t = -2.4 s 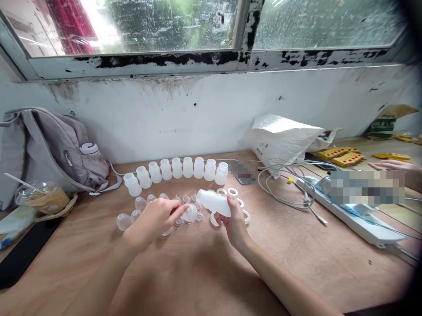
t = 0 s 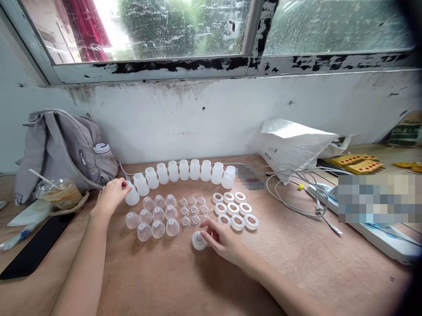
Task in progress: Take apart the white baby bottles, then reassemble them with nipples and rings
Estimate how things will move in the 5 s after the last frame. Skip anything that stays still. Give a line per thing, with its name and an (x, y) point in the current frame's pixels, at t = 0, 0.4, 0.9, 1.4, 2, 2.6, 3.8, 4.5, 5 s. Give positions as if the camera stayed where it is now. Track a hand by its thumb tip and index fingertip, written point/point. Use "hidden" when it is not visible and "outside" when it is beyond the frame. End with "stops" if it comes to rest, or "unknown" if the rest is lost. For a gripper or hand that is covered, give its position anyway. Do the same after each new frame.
white screw ring: (198, 241) (196, 247) (198, 238) (203, 231) (201, 233) (203, 228) (211, 214) (238, 204) (253, 196)
clear silicone nipple: (199, 238) (196, 245) (196, 232) (200, 227) (197, 231) (198, 227) (189, 232) (188, 234) (186, 235)
left hand: (132, 187)/(127, 189) (131, 183)/(127, 183) (202, 230)/(198, 228) (202, 225)/(200, 226) (198, 230)/(197, 233) (196, 228)/(199, 230) (186, 233)/(189, 233) (191, 232)/(191, 228) (194, 217)/(191, 221)
right hand: (203, 231)/(200, 231) (209, 244)/(197, 238) (202, 241)/(198, 235) (202, 238)/(201, 221) (202, 239)/(201, 226) (203, 237)/(200, 222) (212, 221)/(212, 207) (227, 204)/(231, 194) (251, 198)/(254, 194)

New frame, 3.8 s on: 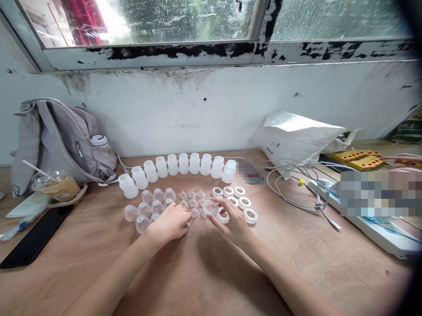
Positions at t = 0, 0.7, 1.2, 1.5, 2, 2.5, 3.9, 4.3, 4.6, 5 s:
white screw ring: (210, 208) (238, 198) (252, 190) stops
clear silicone nipple: (188, 226) (186, 227) (185, 228) (185, 228) (185, 228) (185, 228) (197, 233) (200, 235) (196, 246) (197, 245)
white screw ring: (223, 216) (223, 216) (223, 216) (223, 216) (223, 216) (223, 216) (197, 234) (196, 234) (190, 244) (191, 244)
left hand: (185, 226)/(188, 226) (189, 225)/(189, 222) (193, 211)/(190, 215) (180, 210)/(182, 211) (181, 241)/(185, 240) (180, 239)/(188, 236) (186, 242)/(187, 245) (188, 244)/(190, 238) (194, 256)/(193, 240) (194, 255)/(196, 239)
right hand: (211, 215)/(211, 201) (227, 198)/(231, 188) (251, 193)/(254, 188) (252, 190)/(255, 187) (215, 230)/(208, 232) (228, 212)/(229, 209) (201, 242)/(195, 227) (203, 234)/(198, 236) (199, 244)/(195, 245) (200, 241)/(194, 246)

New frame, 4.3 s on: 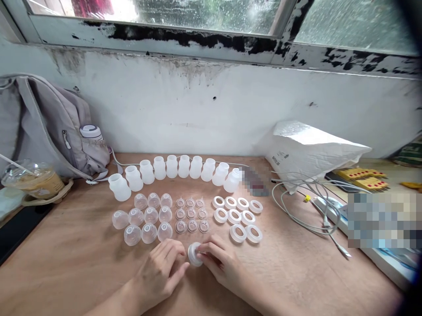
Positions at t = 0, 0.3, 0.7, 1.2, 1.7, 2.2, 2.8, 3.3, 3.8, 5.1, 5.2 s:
clear silicone nipple: (198, 255) (193, 268) (194, 267) (193, 274) (192, 266) (193, 269) (193, 266) (193, 274) (193, 275) (192, 271) (193, 271)
white screw ring: (194, 255) (187, 268) (188, 268) (191, 276) (192, 267) (194, 263) (194, 262) (194, 270) (193, 271) (193, 263) (193, 263)
left hand: (184, 265)/(187, 258) (190, 281)/(190, 262) (190, 281)/(194, 262) (196, 290)/(192, 272) (192, 260)/(189, 262) (192, 270)/(193, 266) (195, 259)/(195, 263) (195, 263)/(191, 269) (195, 266)/(190, 273) (189, 267)/(193, 266) (189, 268)/(193, 267)
right hand: (202, 255)/(196, 256) (197, 267)/(192, 267) (198, 263)/(191, 267) (201, 264)/(197, 271) (198, 266)/(192, 253) (196, 268)/(194, 260) (193, 258)/(191, 257) (192, 263)/(193, 267) (192, 264)/(195, 269) (196, 268)/(195, 264) (196, 268)/(195, 265)

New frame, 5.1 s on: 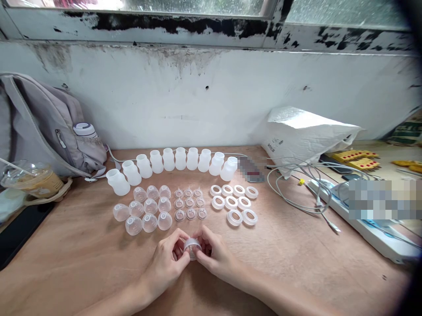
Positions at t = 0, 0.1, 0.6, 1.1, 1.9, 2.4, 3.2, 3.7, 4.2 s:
clear silicone nipple: (192, 253) (192, 253) (192, 254) (192, 252) (182, 237) (176, 232) (174, 231) (173, 235) (171, 242)
white screw ring: (192, 246) (192, 246) (192, 249) (192, 247) (189, 237) (184, 233) (180, 227) (183, 234) (180, 240)
white baby bottle body: (229, 169) (229, 169) (229, 169) (229, 169) (229, 169) (229, 168) (207, 227) (208, 233) (207, 237)
left hand: (189, 250)/(192, 248) (188, 250)/(192, 249) (188, 250)/(191, 250) (191, 246)/(192, 248) (182, 242)/(188, 235) (176, 235)/(182, 229) (175, 232)/(174, 230) (177, 231)/(175, 236) (171, 229)/(169, 248)
right hand: (195, 250)/(194, 247) (195, 250)/(194, 248) (193, 250)/(194, 249) (194, 245)/(196, 247) (206, 214)/(204, 216) (224, 172)/(233, 170) (208, 237)/(209, 220) (209, 243)/(206, 223) (208, 249)/(205, 229)

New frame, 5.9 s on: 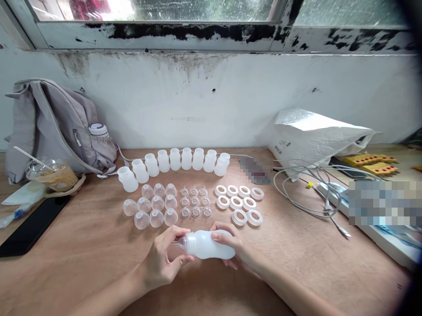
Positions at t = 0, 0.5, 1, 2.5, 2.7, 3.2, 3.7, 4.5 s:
clear silicone nipple: (180, 243) (177, 237) (179, 239) (188, 213) (184, 223) (179, 226) (180, 230) (181, 237)
white screw ring: (191, 243) (187, 238) (189, 240) (196, 216) (191, 226) (190, 228) (191, 232) (192, 238)
white baby bottle body: (214, 245) (210, 242) (212, 242) (216, 227) (213, 232) (214, 234) (214, 236) (217, 241)
clear dome bottle cap: (171, 217) (171, 217) (171, 217) (169, 218) (171, 217) (176, 227) (178, 230) (180, 238)
left hand: (191, 255)/(191, 235) (192, 246)/(191, 232) (192, 252)/(190, 232) (158, 213)/(165, 209) (162, 212)/(166, 209) (173, 222)/(176, 217) (176, 227)/(178, 223) (184, 251)/(186, 230)
right hand: (211, 233)/(212, 239) (207, 236)/(210, 238) (209, 231)/(213, 238) (220, 218)/(219, 226) (214, 223)/(213, 229) (213, 225)/(213, 229) (212, 228)/(214, 233) (215, 230)/(218, 237)

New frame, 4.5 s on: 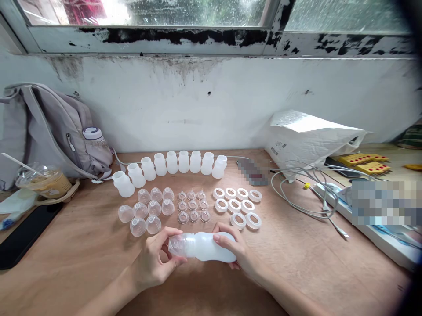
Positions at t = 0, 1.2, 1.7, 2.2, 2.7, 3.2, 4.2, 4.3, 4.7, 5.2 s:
clear silicone nipple: (178, 245) (181, 241) (220, 184) (236, 161) stops
white screw ring: (189, 245) (191, 249) (221, 190) (234, 166) stops
white baby bottle body: (215, 247) (215, 274) (237, 177) (230, 174) stops
clear dome bottle cap: (177, 245) (182, 240) (247, 168) (236, 160) stops
white screw ring: (221, 205) (221, 205) (221, 205) (221, 205) (221, 205) (221, 204) (196, 237) stops
clear silicone nipple: (183, 218) (183, 218) (183, 218) (183, 218) (183, 218) (185, 223) (190, 235) (192, 236) (192, 233) (196, 239)
left hand: (181, 258)/(183, 237) (180, 245)/(183, 227) (177, 235)/(180, 244) (182, 242)/(186, 246) (185, 243)/(191, 227) (189, 246)/(197, 225) (189, 241)/(192, 237) (192, 240)/(194, 236) (193, 226)/(192, 232) (195, 234)/(194, 234)
right hand: (213, 235)/(217, 243) (221, 279)/(201, 260) (228, 184)/(235, 179) (228, 174)/(232, 174) (230, 194)/(230, 192) (220, 208)/(224, 201) (201, 246)/(192, 230) (200, 245)/(192, 230) (199, 249)/(193, 229) (197, 231)/(198, 236)

